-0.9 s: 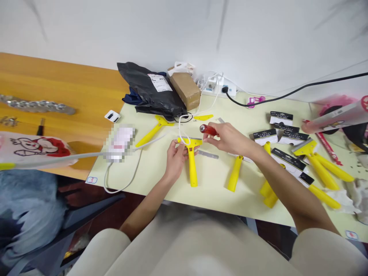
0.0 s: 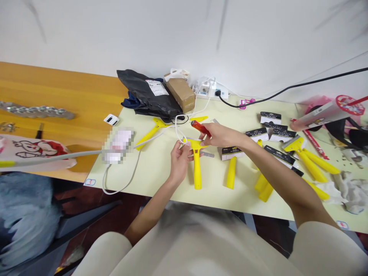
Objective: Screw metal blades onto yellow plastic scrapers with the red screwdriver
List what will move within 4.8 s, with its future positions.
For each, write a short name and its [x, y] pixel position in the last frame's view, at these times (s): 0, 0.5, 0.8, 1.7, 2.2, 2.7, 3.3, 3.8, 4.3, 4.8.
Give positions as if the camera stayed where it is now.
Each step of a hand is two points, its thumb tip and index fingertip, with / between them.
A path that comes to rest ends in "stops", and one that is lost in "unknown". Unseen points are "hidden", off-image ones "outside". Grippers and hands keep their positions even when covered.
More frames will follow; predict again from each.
red-handled screwdriver: [202, 129] [219, 120] [224, 119] [235, 97] [226, 105] [219, 104] [184, 142] [181, 143] [181, 151] [197, 125]
yellow plastic scraper: [197, 161] [204, 145] [205, 136] [209, 141] [205, 144] [201, 143] [155, 138] [154, 140] [156, 141] [171, 146]
left hand: [191, 142]/[190, 143] [210, 146]/[203, 129] [209, 146]/[214, 134] [217, 132]/[208, 124] [209, 129]/[202, 131] [203, 128]/[200, 130] [153, 122]/[149, 124] [154, 124]/[151, 127] [155, 126]/[153, 128] [171, 129]/[167, 131]
right hand: [203, 144]/[202, 137] [213, 134]/[218, 125] [216, 134]/[220, 125] [224, 113]/[225, 111] [219, 119]/[220, 117] [212, 118]/[216, 116] [184, 144]/[182, 146] [182, 144]/[179, 147] [183, 145]/[181, 151] [194, 126]/[192, 130]

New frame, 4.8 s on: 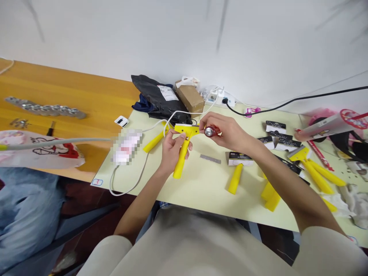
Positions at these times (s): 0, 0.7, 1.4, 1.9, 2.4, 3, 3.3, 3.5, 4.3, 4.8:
red-handled screwdriver: [212, 131] [211, 132] [209, 131] [209, 123] [217, 117] [255, 116] [244, 116] [242, 118] [229, 124] [234, 125]
yellow plastic scraper: [183, 150] [191, 152] [194, 155] [193, 157] [189, 156] [195, 159] stops
left hand: [185, 133]/[179, 135] [193, 137]/[187, 139] [194, 139]/[188, 143] [195, 141]/[188, 143] [190, 139]/[186, 142] [202, 144]/[195, 146] stops
right hand: [209, 131]/[206, 135] [212, 133]/[209, 134] [211, 133]/[210, 134] [207, 135]/[208, 131] [204, 129]/[217, 125] [277, 88]/[248, 121] [259, 91]/[239, 120] [255, 95]/[237, 122] [225, 134]/[218, 108] [230, 132]/[220, 112]

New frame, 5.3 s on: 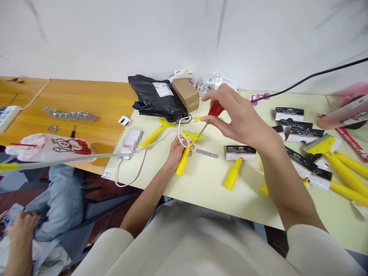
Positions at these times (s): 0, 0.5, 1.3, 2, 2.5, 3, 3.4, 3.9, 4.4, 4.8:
red-handled screwdriver: [213, 113] [215, 115] [220, 115] [216, 114] [215, 117] [219, 116] [217, 117] [216, 115] [214, 105] [211, 104]
right hand: [208, 122]/[200, 103] [210, 123]/[208, 111] [215, 122]/[217, 112] [213, 122]/[214, 109] [213, 125]/[210, 116] [216, 124]/[215, 112] [215, 128]/[213, 112] [213, 123]/[214, 112] [213, 111]/[213, 102] [210, 110]/[210, 101]

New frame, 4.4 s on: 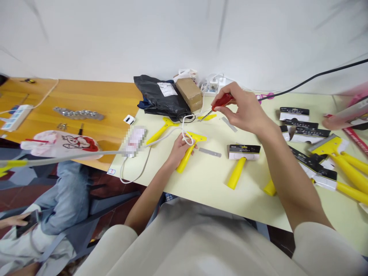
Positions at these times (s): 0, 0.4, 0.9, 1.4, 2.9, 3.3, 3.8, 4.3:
red-handled screwdriver: [218, 103] [214, 103] [224, 100] [210, 111] [200, 164] [194, 169] [193, 178] [193, 178]
yellow plastic scraper: [188, 153] [186, 152] [189, 153] [189, 153] [171, 167] [169, 170] [174, 173] [183, 178]
black and white card sleeve: [294, 113] [294, 113] [294, 113] [294, 113] [294, 113] [294, 113] [294, 113] [293, 102]
left hand: [196, 141]/[190, 139] [194, 141]/[188, 138] [197, 142]/[190, 140] [197, 141]/[191, 140] [173, 156]/[170, 154] [171, 159]/[168, 157] [177, 161]/[174, 157] [190, 166]/[186, 161]
right hand: [217, 110]/[217, 101] [213, 108]/[214, 100] [223, 110]/[234, 93] [213, 122]/[217, 103] [205, 179]/[199, 182] [196, 187]/[189, 183] [273, 132]/[266, 119] [290, 106]/[301, 101]

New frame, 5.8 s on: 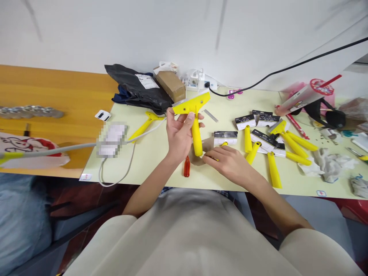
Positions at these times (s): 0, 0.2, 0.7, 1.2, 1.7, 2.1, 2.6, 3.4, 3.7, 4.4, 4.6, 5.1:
red-handled screwdriver: [187, 164] [187, 164] [187, 164] [187, 164] [187, 164] [187, 164] [187, 164] [187, 164] [187, 164] [187, 164] [187, 157] [190, 154]
yellow plastic scraper: [195, 123] [195, 127] [190, 130] [199, 137] [204, 152] [206, 160] [196, 147] [224, 150] [223, 147] stops
yellow plastic scraper: [143, 127] [143, 127] [143, 127] [143, 127] [143, 127] [143, 127] [143, 127] [143, 127] [143, 127] [149, 136] [161, 158] [168, 153]
yellow scraper with card sleeve: [225, 143] [225, 143] [225, 143] [225, 143] [225, 143] [225, 143] [226, 149] [243, 148] stops
black and white card sleeve: hidden hidden hidden [194, 146] [203, 139] [203, 144] [190, 125] [224, 134] [221, 134] stops
left hand: [196, 114]/[183, 110] [195, 118]/[184, 115] [191, 120]/[181, 117] unknown
right hand: [210, 158]/[207, 159] [210, 156]/[206, 157] [203, 160]/[200, 160] [208, 152]/[204, 153] [212, 141]/[212, 139] [206, 146]/[208, 143] [216, 162]/[216, 151] [232, 156]/[227, 148] [209, 154]/[205, 152] [194, 146]/[194, 143] [181, 163]/[189, 153] [191, 161]/[190, 155]

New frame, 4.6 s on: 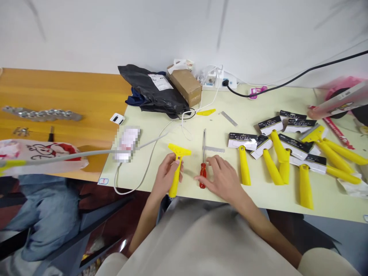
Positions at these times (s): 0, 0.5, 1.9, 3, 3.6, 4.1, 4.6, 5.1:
red-handled screwdriver: [203, 167] [206, 163] hidden [220, 126] [225, 126] [281, 107] [209, 137] [197, 147]
yellow plastic scraper: [177, 169] [183, 163] [187, 148] [197, 149] [209, 155] [252, 141] [211, 165] [202, 173]
metal blade strip: [214, 149] [214, 149] [214, 149] [209, 131] [213, 129] [258, 110] hidden hidden
yellow plastic clamp plate: [206, 112] [206, 112] [206, 112] [206, 112] [206, 112] [210, 112] [194, 131] [174, 154]
left hand: [179, 160]/[180, 157] [189, 152]/[184, 151] [200, 133]/[195, 134] [207, 132]/[206, 132] [218, 133]/[209, 132] [214, 117]/[210, 114] unknown
right hand: [198, 174]/[206, 163] [208, 171]/[206, 165] unknown

